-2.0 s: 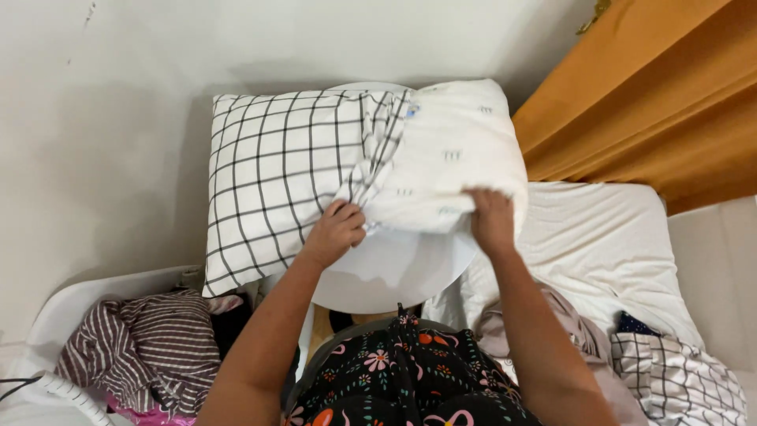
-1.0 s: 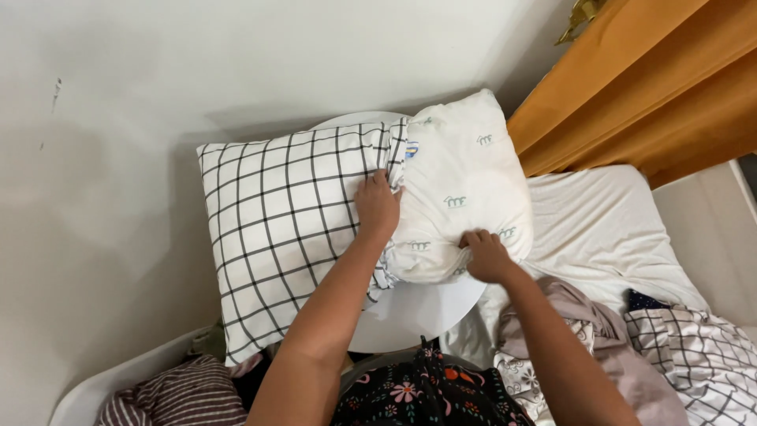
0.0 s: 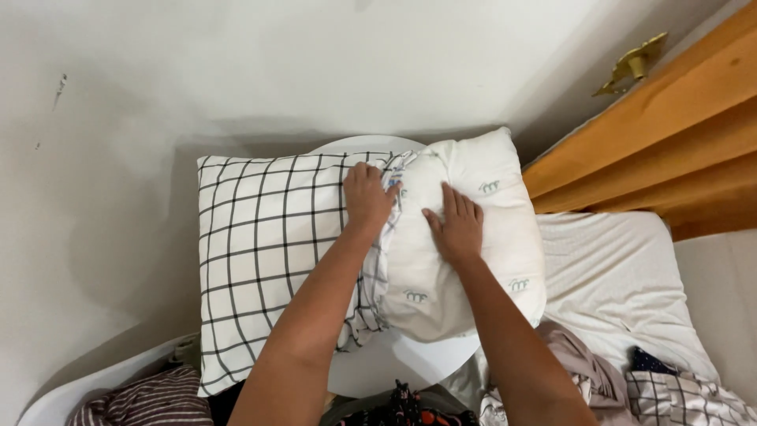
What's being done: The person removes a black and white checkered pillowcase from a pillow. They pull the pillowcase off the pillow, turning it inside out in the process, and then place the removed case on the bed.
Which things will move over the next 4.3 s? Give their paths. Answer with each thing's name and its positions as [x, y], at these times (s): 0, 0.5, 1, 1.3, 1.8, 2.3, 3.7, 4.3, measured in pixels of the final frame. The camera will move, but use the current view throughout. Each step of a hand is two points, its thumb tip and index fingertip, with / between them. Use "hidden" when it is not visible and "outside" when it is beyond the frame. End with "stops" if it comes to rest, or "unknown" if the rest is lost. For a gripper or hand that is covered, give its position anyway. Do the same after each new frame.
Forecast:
black and white checkered pillowcase: [284, 254] [271, 251] [311, 283] [279, 288] [279, 286] [270, 292] [286, 288] [297, 255]
white pillow with green logos: [450, 243] [443, 240] [428, 251] [435, 252] [431, 261] [428, 256] [444, 252] [457, 246]
left hand: [402, 188]/[376, 175] [342, 165]/[339, 178] [296, 189]/[311, 187] [347, 223]/[330, 212] [360, 290]/[360, 250] [352, 290]/[350, 253] [378, 325]/[361, 303] [341, 300]/[310, 272]
right hand: [426, 210]/[446, 183] [447, 221]/[448, 223] [460, 232]/[461, 236] [460, 232]/[460, 221] [408, 332]/[431, 287] [410, 317]/[412, 283] [430, 299]/[423, 278] [441, 289]/[442, 274]

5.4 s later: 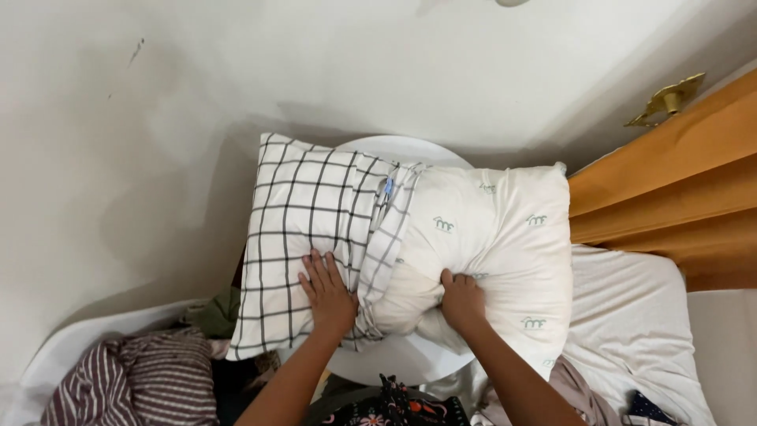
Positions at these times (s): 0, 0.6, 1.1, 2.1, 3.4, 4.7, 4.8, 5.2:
black and white checkered pillowcase: [319, 237] [326, 239] [310, 248] [333, 265] [331, 243] [344, 236] [346, 237] [342, 223]
white pillow with green logos: [471, 254] [480, 267] [481, 289] [467, 277] [474, 265] [487, 247] [488, 249] [482, 245]
left hand: [355, 291]/[324, 255] [389, 193]/[376, 169] [374, 191]/[370, 190] [315, 175]/[308, 184] [400, 252]/[387, 221] [370, 317]/[365, 316] [365, 324]/[358, 324] [290, 291]/[289, 286]
right hand: [445, 298]/[447, 276] [479, 200]/[488, 187] [446, 212]/[464, 201] [462, 210]/[475, 213] [438, 252]/[458, 223] [463, 299]/[449, 276] [461, 293]/[452, 270] [469, 283]/[470, 264]

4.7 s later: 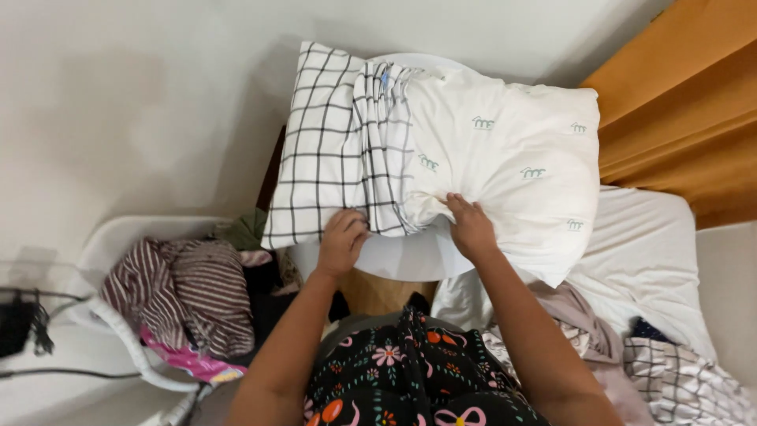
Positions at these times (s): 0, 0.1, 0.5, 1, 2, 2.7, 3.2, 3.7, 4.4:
black and white checkered pillowcase: [343, 151] [345, 152] [341, 135] [353, 147] [365, 166] [359, 172] [363, 177] [344, 176] [335, 168]
white pillow with green logos: [483, 168] [484, 168] [479, 166] [482, 170] [496, 183] [498, 186] [499, 186] [486, 191] [469, 184]
left hand: [367, 233]/[362, 231] [362, 238]/[356, 236] [290, 201]/[289, 196] [288, 203]/[277, 207] [281, 205]/[295, 217] [302, 181]/[275, 164] [299, 173]/[300, 182] [324, 144]/[310, 120] [351, 161]/[339, 132]
right hand: [459, 220]/[445, 198] [456, 212]/[448, 190] [464, 204]/[466, 188] [439, 222]/[446, 195] [449, 227]/[444, 206] [445, 240]/[448, 220] [434, 245]/[446, 220] [423, 242]/[438, 219] [417, 245]/[423, 221]

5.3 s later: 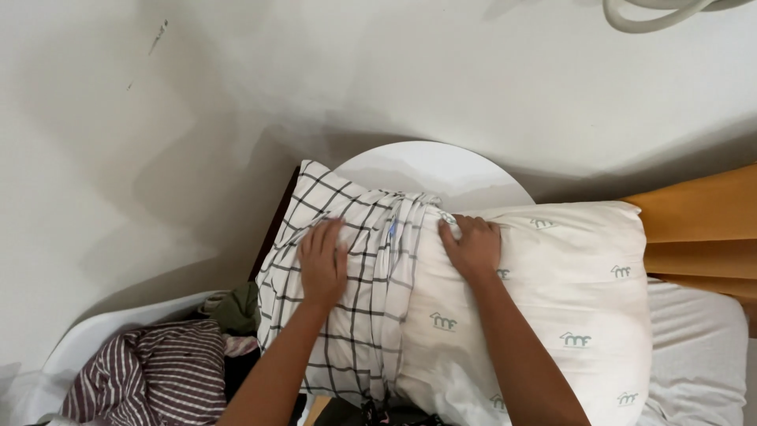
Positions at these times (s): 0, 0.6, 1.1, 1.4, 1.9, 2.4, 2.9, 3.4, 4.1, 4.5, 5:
black and white checkered pillowcase: [349, 290] [352, 293] [350, 295] [350, 298] [367, 289] [366, 273] [367, 275] [372, 264] [388, 259] [408, 266] [398, 268]
white pillow with green logos: [511, 314] [513, 318] [518, 325] [517, 325] [528, 331] [520, 335] [517, 336] [523, 327] [539, 334] [566, 341] [555, 338]
left hand: [342, 242]/[341, 221] [344, 180]/[338, 183] [332, 183]/[333, 184] [361, 196]/[355, 198] [340, 152]/[350, 162] [332, 173]/[308, 157] [376, 242]/[360, 213] [407, 307]/[401, 267] [436, 347]/[416, 313] [441, 342]/[430, 324] [443, 313]/[439, 303]
right hand: [442, 225]/[455, 218] [463, 244]/[464, 242] [464, 250]/[466, 243] [444, 250]/[456, 247] [479, 259]/[491, 272] [489, 235]/[497, 242] [473, 260]/[495, 236] [443, 329]/[458, 294] [425, 369]/[454, 326] [445, 370]/[475, 329] [452, 361]/[472, 330]

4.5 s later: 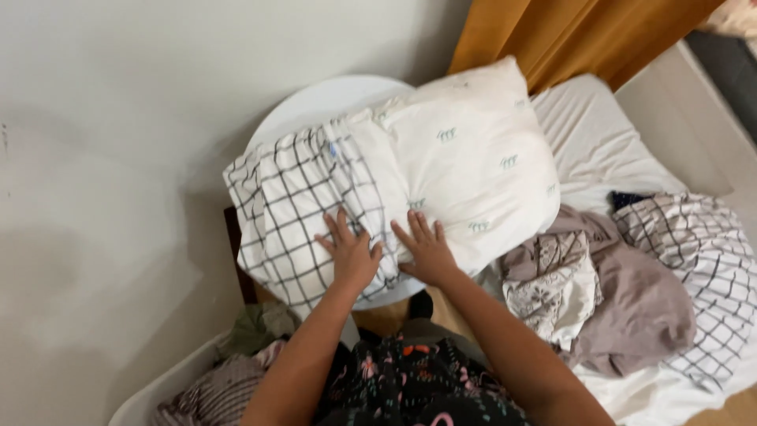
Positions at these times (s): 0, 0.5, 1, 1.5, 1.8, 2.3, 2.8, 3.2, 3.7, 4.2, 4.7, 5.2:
black and white checkered pillowcase: [313, 213] [308, 220] [303, 220] [300, 210] [287, 216] [286, 228] [286, 218] [291, 207] [303, 193] [294, 206] [306, 212] [295, 214]
white pillow with green logos: [455, 172] [450, 178] [445, 175] [436, 175] [428, 179] [427, 185] [431, 182] [429, 182] [423, 184] [428, 204] [439, 198] [432, 198]
left hand: [380, 246]/[365, 241] [365, 224]/[360, 222] [337, 242]/[342, 237] [367, 284]/[358, 259] [361, 284]/[348, 276] [349, 292]/[333, 291] [315, 289]/[307, 292] [311, 283]/[263, 255] [274, 272]/[265, 257] [220, 266]/[223, 251] [297, 187]/[292, 161] [342, 185]/[332, 166]
right hand: [400, 263]/[394, 216] [400, 253]/[395, 220] [398, 234]/[393, 211] [390, 252]/[390, 214] [385, 254]/[372, 227] [392, 234]/[381, 221] [392, 213]/[391, 208] [389, 214]/[389, 206] [387, 229]/[370, 216] [389, 253]/[379, 253] [397, 252]/[387, 253] [406, 260]/[398, 258]

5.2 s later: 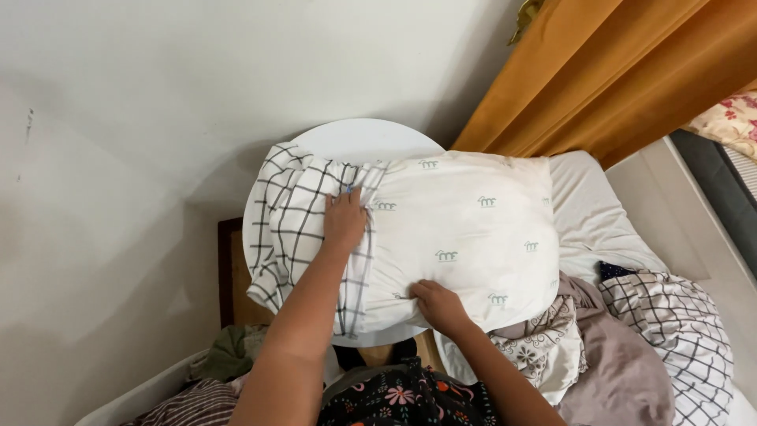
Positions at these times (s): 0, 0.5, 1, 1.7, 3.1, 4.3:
black and white checkered pillowcase: [313, 231] [306, 259] [306, 269] [304, 292] [287, 274] [284, 272]
white pillow with green logos: [455, 239] [457, 247] [454, 249] [447, 269] [440, 239] [441, 235]
left hand: [366, 210]/[358, 189] [355, 236]/[344, 225] [301, 214]/[299, 211] [300, 219]/[292, 223] [305, 245]/[286, 225] [379, 337]/[318, 297]
right hand: [420, 297]/[412, 294] [411, 206]/[410, 184] [371, 241]/[386, 215] [383, 262]/[390, 245] [380, 262]/[379, 229] [384, 332]/[373, 267]

